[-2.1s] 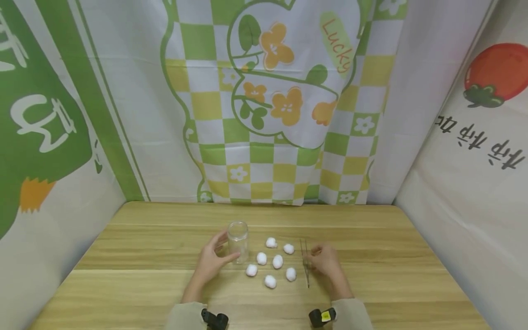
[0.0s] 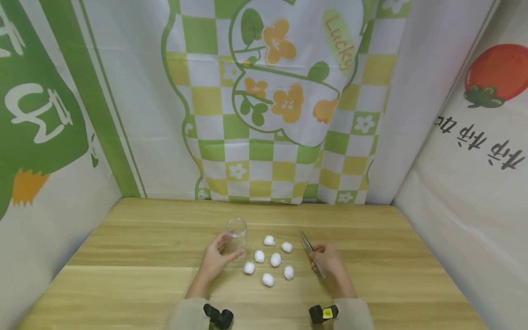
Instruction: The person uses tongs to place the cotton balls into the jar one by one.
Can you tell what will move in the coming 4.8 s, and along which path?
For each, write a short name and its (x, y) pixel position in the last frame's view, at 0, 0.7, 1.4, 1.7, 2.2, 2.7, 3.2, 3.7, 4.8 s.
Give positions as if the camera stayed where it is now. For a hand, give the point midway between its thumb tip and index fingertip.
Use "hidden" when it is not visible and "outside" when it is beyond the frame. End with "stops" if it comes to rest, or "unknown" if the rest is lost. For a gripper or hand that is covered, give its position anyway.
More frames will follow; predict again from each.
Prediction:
metal tweezers: (312, 253) (312, 252) (312, 253) (310, 253) (308, 255) (306, 254) (306, 253) (307, 249) (297, 241)
white cotton ball: (287, 247) (287, 247) (287, 247) (287, 247) (287, 247) (286, 247) (287, 246) (288, 242) (278, 233)
right hand: (303, 251) (303, 251) (303, 252) (302, 252) (300, 254) (297, 255) (297, 254) (298, 250) (289, 242)

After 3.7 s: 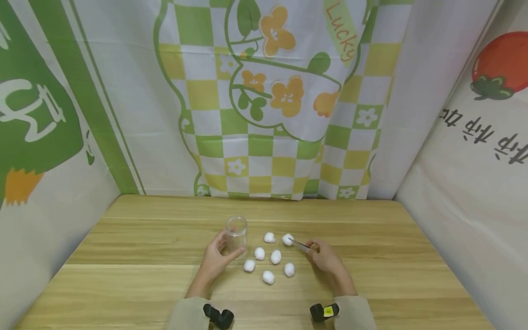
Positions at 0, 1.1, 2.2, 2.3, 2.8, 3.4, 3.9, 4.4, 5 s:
metal tweezers: (307, 247) (297, 239) (279, 229) (280, 229) (272, 229) (262, 230) (259, 232) (261, 232) (272, 228)
white cotton ball: (288, 239) (278, 230) (259, 219) (260, 219) (252, 218) (243, 221) (239, 224) (242, 249) (242, 249)
right hand: (298, 248) (289, 239) (272, 229) (273, 229) (266, 228) (258, 230) (255, 233) (256, 233) (266, 229)

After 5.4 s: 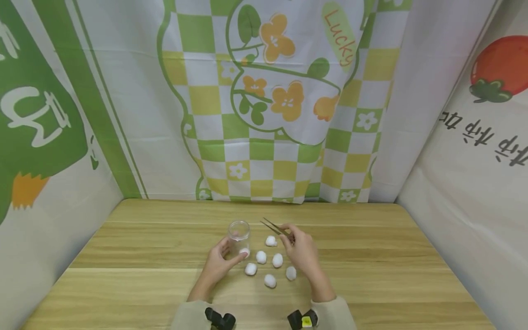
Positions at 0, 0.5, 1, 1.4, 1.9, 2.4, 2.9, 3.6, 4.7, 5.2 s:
metal tweezers: (277, 229) (281, 232) (282, 235) (284, 238) (286, 240) (286, 243) (286, 245) stops
right hand: (273, 231) (276, 233) (277, 236) (279, 239) (281, 242) (280, 243) (280, 245) stops

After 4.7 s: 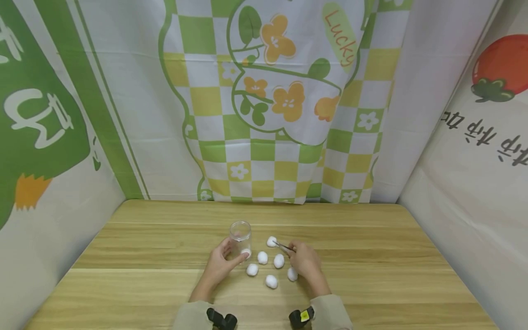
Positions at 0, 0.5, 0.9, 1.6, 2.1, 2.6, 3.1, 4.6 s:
metal tweezers: (286, 248) (286, 248) (287, 247) (287, 243) (288, 241) (288, 239) (288, 236) (278, 231)
white cotton ball: (271, 241) (272, 241) (272, 240) (272, 236) (272, 234) (272, 232) (272, 226) (259, 220)
right hand: (280, 249) (281, 249) (281, 247) (281, 243) (282, 241) (282, 240) (282, 238) (272, 231)

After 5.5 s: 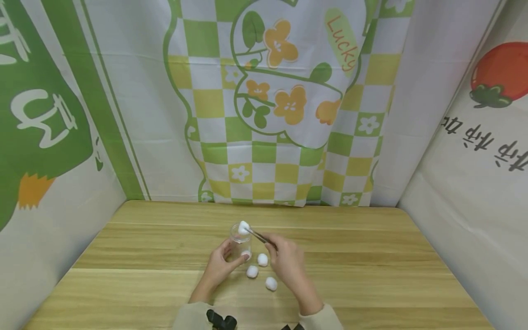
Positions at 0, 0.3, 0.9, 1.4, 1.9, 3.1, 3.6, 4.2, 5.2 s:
metal tweezers: (262, 237) (259, 238) (259, 239) (266, 239) (281, 244) (307, 266) (312, 272) (311, 275) (309, 268)
white cotton ball: (243, 227) (241, 228) (236, 252) stops
right hand: (258, 238) (255, 238) (253, 240) (260, 239) (274, 242) (300, 263) (306, 270) (304, 273) (303, 268)

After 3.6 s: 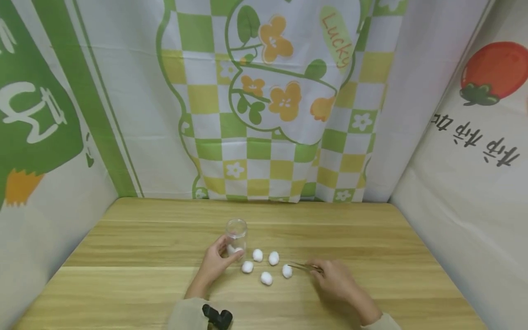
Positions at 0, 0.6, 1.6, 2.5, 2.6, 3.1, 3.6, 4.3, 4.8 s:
metal tweezers: (307, 268) (306, 270) (304, 264) (299, 255) (297, 254) (290, 244) (280, 238) (266, 227) (265, 227)
white cotton ball: (287, 270) (287, 271) (287, 264) (280, 253) (279, 251) (272, 240) (262, 233) (247, 219) (247, 220)
right hand: (301, 266) (299, 269) (298, 263) (291, 254) (290, 253) (284, 243) (274, 237) (259, 227) (258, 228)

